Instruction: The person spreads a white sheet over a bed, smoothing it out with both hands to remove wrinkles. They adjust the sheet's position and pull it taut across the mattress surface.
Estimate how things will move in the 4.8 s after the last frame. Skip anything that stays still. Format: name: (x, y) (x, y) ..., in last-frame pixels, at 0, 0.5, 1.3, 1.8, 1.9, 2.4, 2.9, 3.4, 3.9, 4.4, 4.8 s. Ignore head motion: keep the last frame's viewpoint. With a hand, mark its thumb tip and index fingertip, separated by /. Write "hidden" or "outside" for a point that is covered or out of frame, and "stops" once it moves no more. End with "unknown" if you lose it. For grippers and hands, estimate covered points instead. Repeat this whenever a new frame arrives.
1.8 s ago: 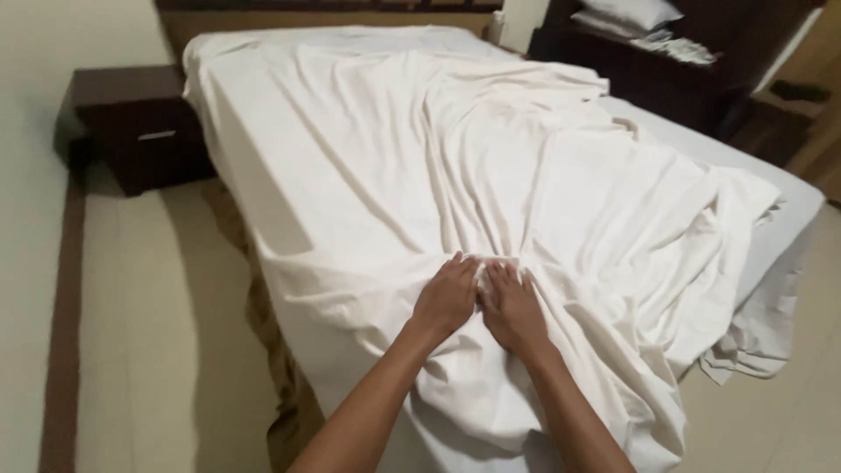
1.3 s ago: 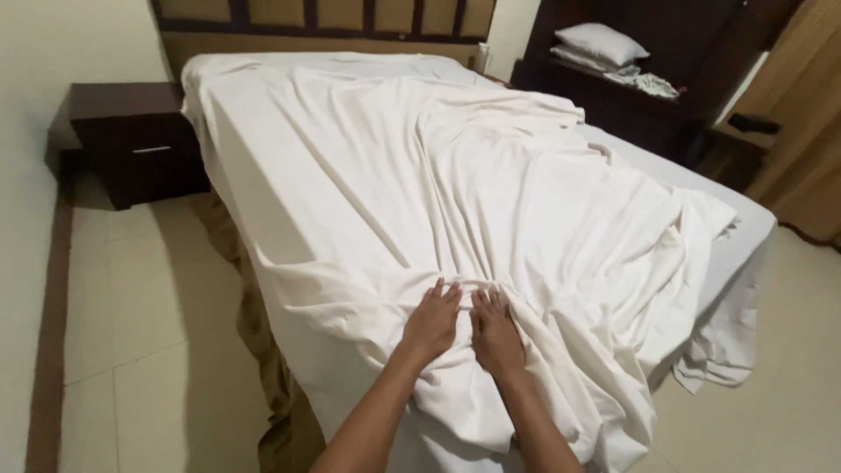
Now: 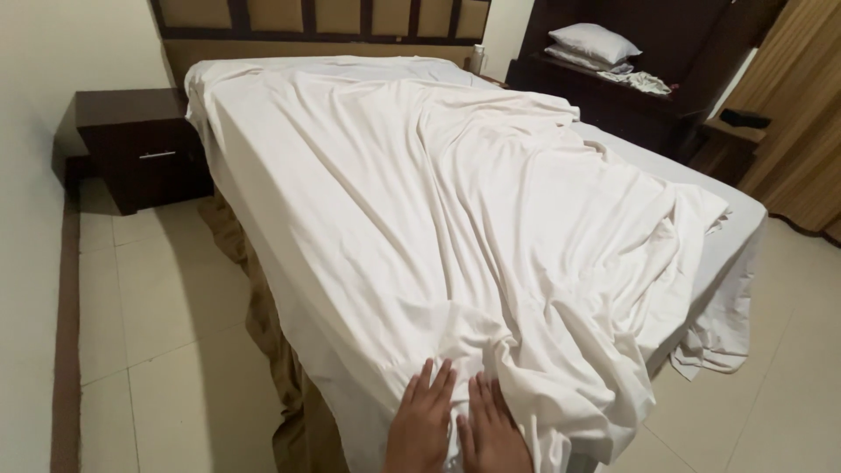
white bed sheet: (453, 239) (450, 238) (453, 216) (458, 220) (456, 215) (438, 207) (437, 209) (444, 207) (472, 215) (471, 231) (450, 212)
left hand: (450, 405)/(451, 372) (450, 450)/(429, 398) (497, 255)/(494, 226) (473, 315)/(462, 284) (471, 314)/(464, 287) (464, 309)/(463, 289) (477, 307)/(465, 273) (475, 300)/(468, 276) (458, 304)/(456, 283) (449, 301)/(452, 275) (452, 298)/(454, 277)
right hand: (461, 418)/(475, 381) (473, 453)/(496, 412) (512, 252)/(533, 228) (478, 321)/(502, 294) (481, 322)/(501, 295) (480, 317)/(496, 290) (482, 308)/(506, 283) (490, 303)/(500, 281) (479, 301)/(486, 283) (477, 300)/(483, 280) (478, 293)/(481, 276)

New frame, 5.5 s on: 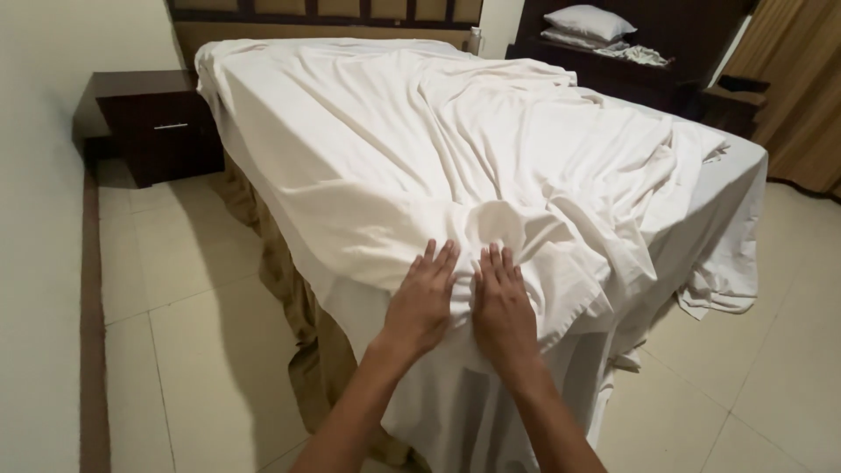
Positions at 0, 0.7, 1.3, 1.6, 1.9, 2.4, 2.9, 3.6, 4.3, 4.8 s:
white bed sheet: (453, 164) (432, 180) (443, 178) (452, 186) (462, 190) (461, 186) (473, 193) (470, 190) stops
left hand: (447, 286)/(455, 248) (453, 241)/(443, 213) (490, 251)/(484, 231) (530, 287)/(529, 251) (547, 295)/(545, 259) (479, 268)/(458, 234) (482, 257)/(480, 243) (529, 268)/(518, 236) (476, 260)/(485, 237) (516, 279)/(513, 246)
right hand: (478, 273)/(485, 249) (503, 231)/(513, 222) (510, 244)/(518, 226) (553, 260)/(556, 240) (554, 269)/(557, 245) (491, 276)/(507, 241) (513, 268)/(508, 246) (554, 261)/(552, 238) (521, 253)/(515, 233) (555, 268)/(553, 244)

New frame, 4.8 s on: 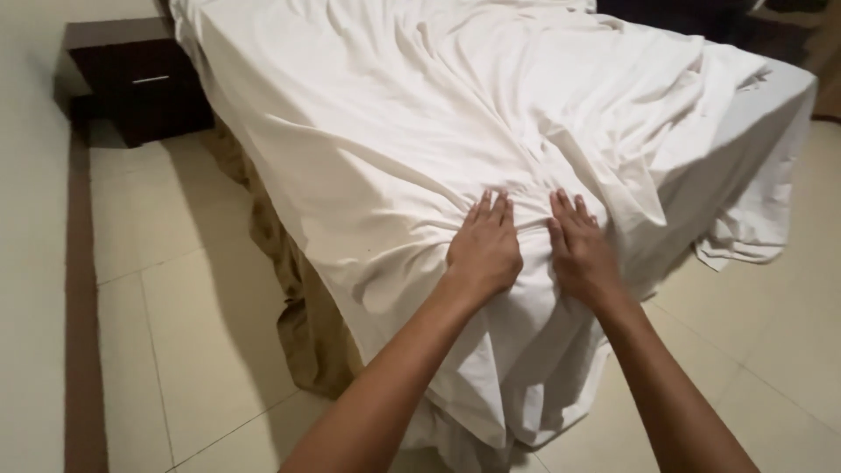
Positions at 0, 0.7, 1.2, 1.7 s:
white bed sheet: (453, 138) (442, 127) (442, 139) (436, 129)
left hand: (507, 235)/(505, 199) (435, 198)/(431, 173) (470, 226)/(470, 203) (469, 196)/(458, 174)
right hand: (550, 224)/(551, 197) (468, 200)/(471, 176) (504, 222)/(502, 200) (488, 209)/(489, 188)

